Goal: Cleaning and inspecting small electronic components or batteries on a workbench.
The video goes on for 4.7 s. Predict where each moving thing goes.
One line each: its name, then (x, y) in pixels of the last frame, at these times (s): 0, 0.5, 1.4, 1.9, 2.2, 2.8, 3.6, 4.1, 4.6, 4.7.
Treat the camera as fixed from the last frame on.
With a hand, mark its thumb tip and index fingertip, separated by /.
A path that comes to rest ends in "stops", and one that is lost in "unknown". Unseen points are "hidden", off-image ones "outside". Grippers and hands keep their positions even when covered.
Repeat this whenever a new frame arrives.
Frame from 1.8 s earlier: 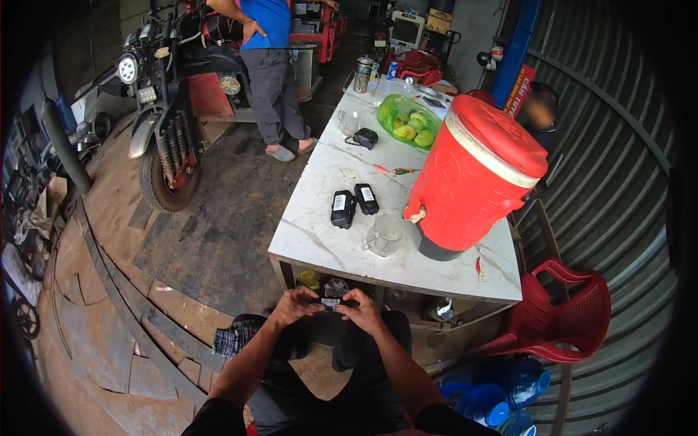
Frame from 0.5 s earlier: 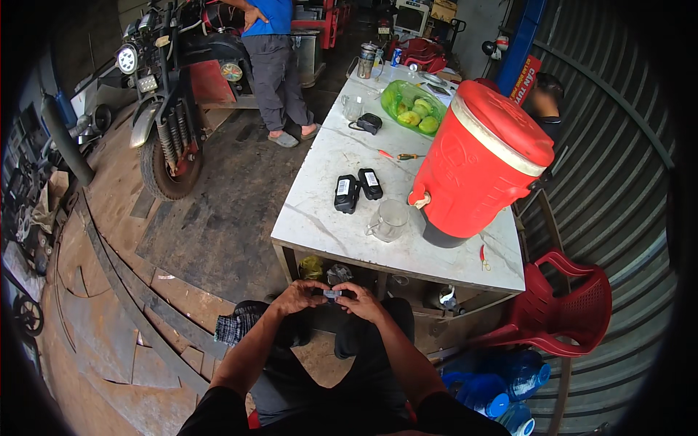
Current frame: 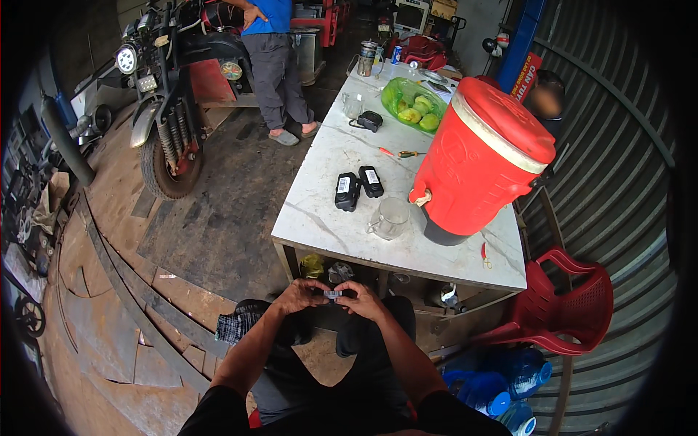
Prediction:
black battery pack with white label: (333, 294) (333, 290) (334, 283) (334, 284) (334, 285) (339, 289) (338, 293) (331, 282) stops
left hand: (326, 302)/(329, 292) (325, 298)/(323, 288) (325, 294)/(324, 271) (322, 294)/(317, 280) (323, 297)/(317, 285) (331, 306)/(330, 300) (332, 301)/(332, 285) (326, 295)/(322, 275) (327, 287)/(324, 278) (326, 283)/(323, 275)
right hand: (337, 301)/(335, 292) (339, 296)/(343, 288) (343, 292)/(348, 273) (345, 291)/(348, 276) (349, 286)/(346, 273) (351, 285)/(344, 267) (349, 288)/(339, 271) (344, 288)/(342, 282) (340, 295)/(340, 291) (340, 296)/(340, 291)

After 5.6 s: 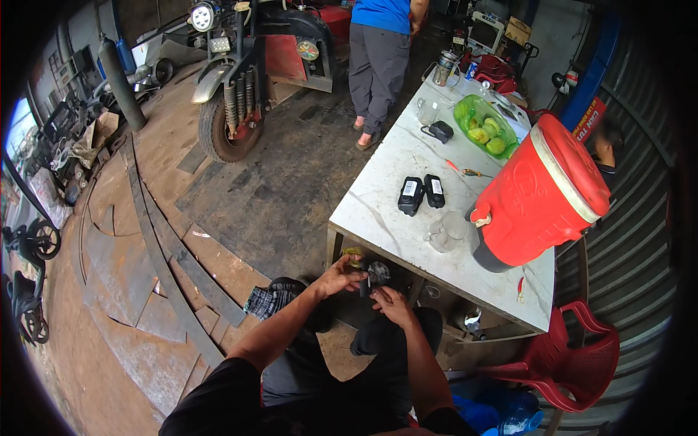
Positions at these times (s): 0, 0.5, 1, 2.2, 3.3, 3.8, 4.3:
black battery pack with white label: (365, 283) (378, 290) (366, 302) stops
left hand: (365, 277)/(361, 261) (379, 283)/(371, 277) (359, 313)/(357, 306) (363, 317)/(368, 311) (362, 316)/(364, 315) (357, 308)/(356, 288) (364, 311)/(367, 301)
right hand: (374, 295)/(374, 290) (377, 295)/(373, 289) (362, 305)/(365, 303) (360, 308)/(361, 306) (359, 309)/(359, 310) (360, 309)/(362, 307) (365, 310)/(365, 309)

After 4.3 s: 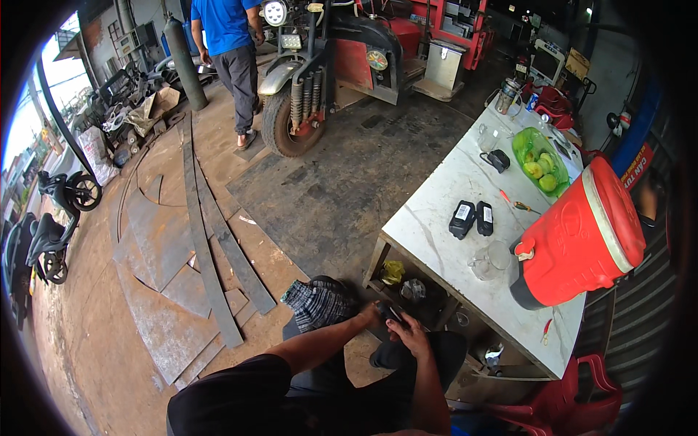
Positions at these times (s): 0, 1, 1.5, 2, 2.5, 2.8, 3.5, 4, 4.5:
black battery pack with white label: (389, 313) (391, 309) (375, 307) (401, 323) (387, 305) (389, 306) (392, 315) (386, 303) (385, 307)
left hand: (388, 322)/(393, 313) (388, 319)/(380, 310) (370, 318)/(371, 307) (400, 332)/(399, 324) (378, 316)/(383, 300) (384, 319)/(380, 307) (386, 323)/(387, 317) (378, 304)/(383, 287) (381, 290)/(380, 285)
right hand: (391, 321)/(391, 320) (388, 315)/(392, 319) (372, 315)/(374, 315) (408, 329)/(406, 336) (395, 312)/(394, 322) (397, 311)/(396, 319) (399, 322)/(397, 325) (394, 310)/(393, 316) (388, 316)/(388, 318)

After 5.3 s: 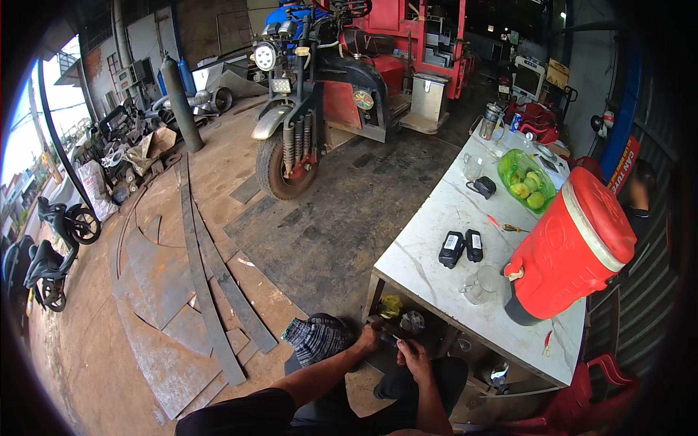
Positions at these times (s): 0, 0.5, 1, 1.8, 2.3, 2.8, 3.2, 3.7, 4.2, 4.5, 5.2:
black battery pack with white label: (390, 340) (387, 343) (379, 347) (379, 352) (383, 348) (375, 347) (379, 347) (386, 349) (381, 348) (379, 346) (389, 351)
left hand: (385, 337)/(388, 326) (383, 343)/(389, 333) (386, 344)/(392, 335) (378, 355)/(373, 352) (388, 353)/(395, 352) (377, 356)/(379, 351) (383, 346)/(388, 352) (389, 356)/(392, 357) (388, 355)/(387, 354) (380, 346)/(388, 357) (384, 350)/(389, 350)
right hand: (401, 342)/(399, 349) (397, 345)/(393, 348) (390, 353)/(388, 352) (387, 358)/(385, 353) (392, 355)/(391, 351) (383, 354)/(380, 348) (387, 355)/(387, 349) (393, 357)/(392, 351) (388, 356)/(387, 351) stops

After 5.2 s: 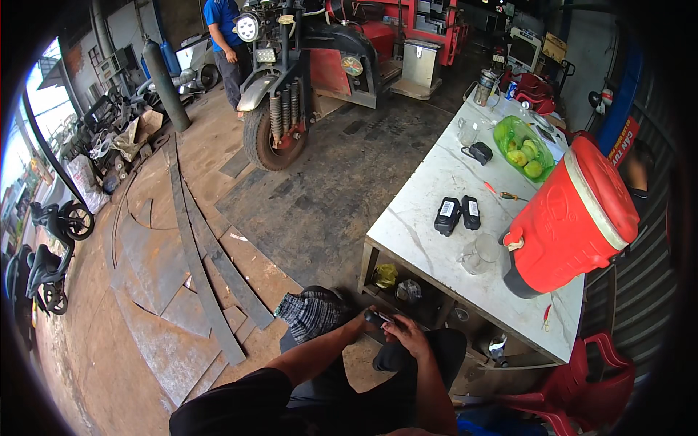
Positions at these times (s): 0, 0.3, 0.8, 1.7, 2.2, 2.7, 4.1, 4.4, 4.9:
black battery pack with white label: (377, 319) (364, 315) (365, 308) (369, 317) (368, 313) (388, 300) (380, 302) stops
left hand: (372, 318)/(377, 317) (368, 313)/(371, 316) (365, 317)/(370, 311) (373, 320)/(375, 316) (374, 319)/(377, 312) (381, 307)/(388, 301) (389, 305)/(378, 296) (387, 308)/(375, 291) (386, 307)/(379, 287)
right hand: (375, 323)/(374, 317) (374, 324)/(371, 319) (376, 315)/(373, 315) (378, 324)/(376, 321) (380, 319)/(377, 320) (391, 305)/(393, 308) (379, 317)/(389, 303) (382, 316)/(389, 301) (378, 321)/(389, 306)

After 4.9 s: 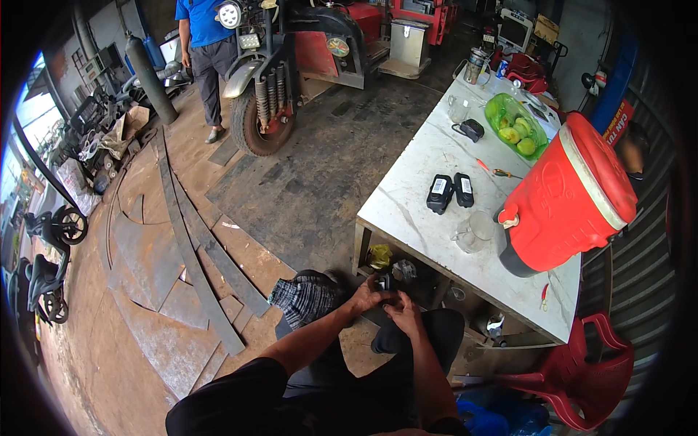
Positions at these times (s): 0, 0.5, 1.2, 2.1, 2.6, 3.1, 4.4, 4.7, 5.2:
black battery pack with white label: (387, 286) (389, 289) (390, 288) (394, 302) stops
left hand: (392, 292)/(385, 273) (392, 303)/(392, 285) (392, 300)/(391, 281) (386, 316)/(401, 294) (385, 317)/(396, 292) (388, 324)/(398, 299) (388, 323)/(402, 299) (385, 323)/(401, 298) (385, 323)/(397, 296)

